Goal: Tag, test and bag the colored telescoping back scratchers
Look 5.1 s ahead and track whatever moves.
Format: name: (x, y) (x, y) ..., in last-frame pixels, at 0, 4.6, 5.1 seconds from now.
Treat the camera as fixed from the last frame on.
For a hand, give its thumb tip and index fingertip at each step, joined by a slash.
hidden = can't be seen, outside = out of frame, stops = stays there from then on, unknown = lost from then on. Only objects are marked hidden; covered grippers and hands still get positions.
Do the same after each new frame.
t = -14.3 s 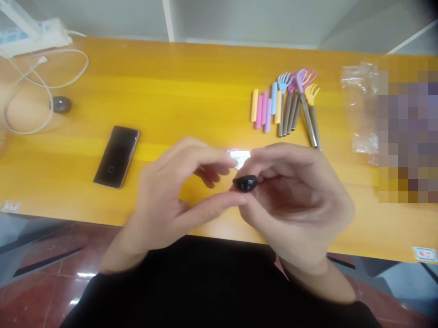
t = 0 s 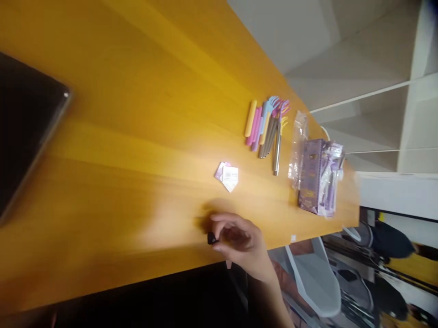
right hand: (212, 247)/(214, 218) (235, 232)/(243, 214) (235, 232)/(240, 213)

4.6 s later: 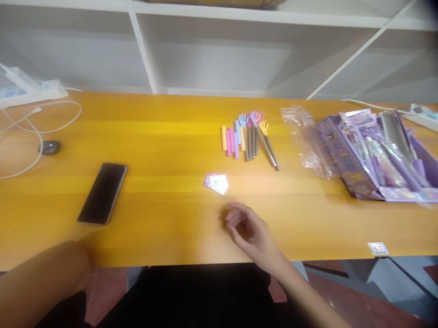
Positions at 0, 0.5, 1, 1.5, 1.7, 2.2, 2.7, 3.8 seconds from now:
black smartphone: (103, 193) (103, 193) (103, 193) (112, 196) (130, 203) (134, 204) (135, 203) (95, 190)
right hand: (231, 225)/(228, 207) (231, 226)/(228, 208) (231, 229)/(226, 213) (231, 233)/(225, 218) (231, 233)/(225, 217) (233, 235)/(225, 220) (233, 235)/(226, 219) (232, 236)/(223, 222)

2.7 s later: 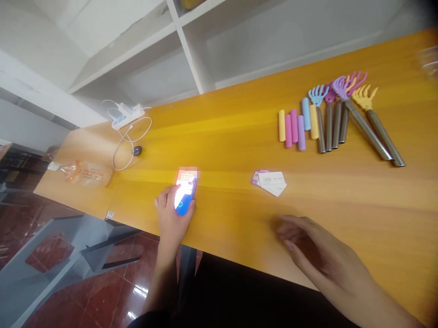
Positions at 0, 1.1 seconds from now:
black smartphone: (185, 191) (160, 178)
left hand: (191, 200)/(181, 186) (166, 187)/(147, 172)

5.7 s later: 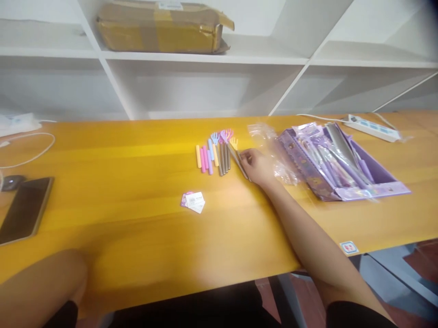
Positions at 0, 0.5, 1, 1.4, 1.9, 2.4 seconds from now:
yellow-claw metal back scratcher: (240, 159) (240, 159) (240, 161) (245, 160) (248, 156) (254, 150)
yellow handle sleeve: (198, 157) (198, 157) (198, 157) (197, 157) (189, 157) (180, 166)
right hand: (244, 158)/(241, 156) (243, 158)/(240, 155) (237, 157)/(242, 161) (240, 157)/(246, 163) (246, 153)/(250, 160) (251, 144)/(255, 153)

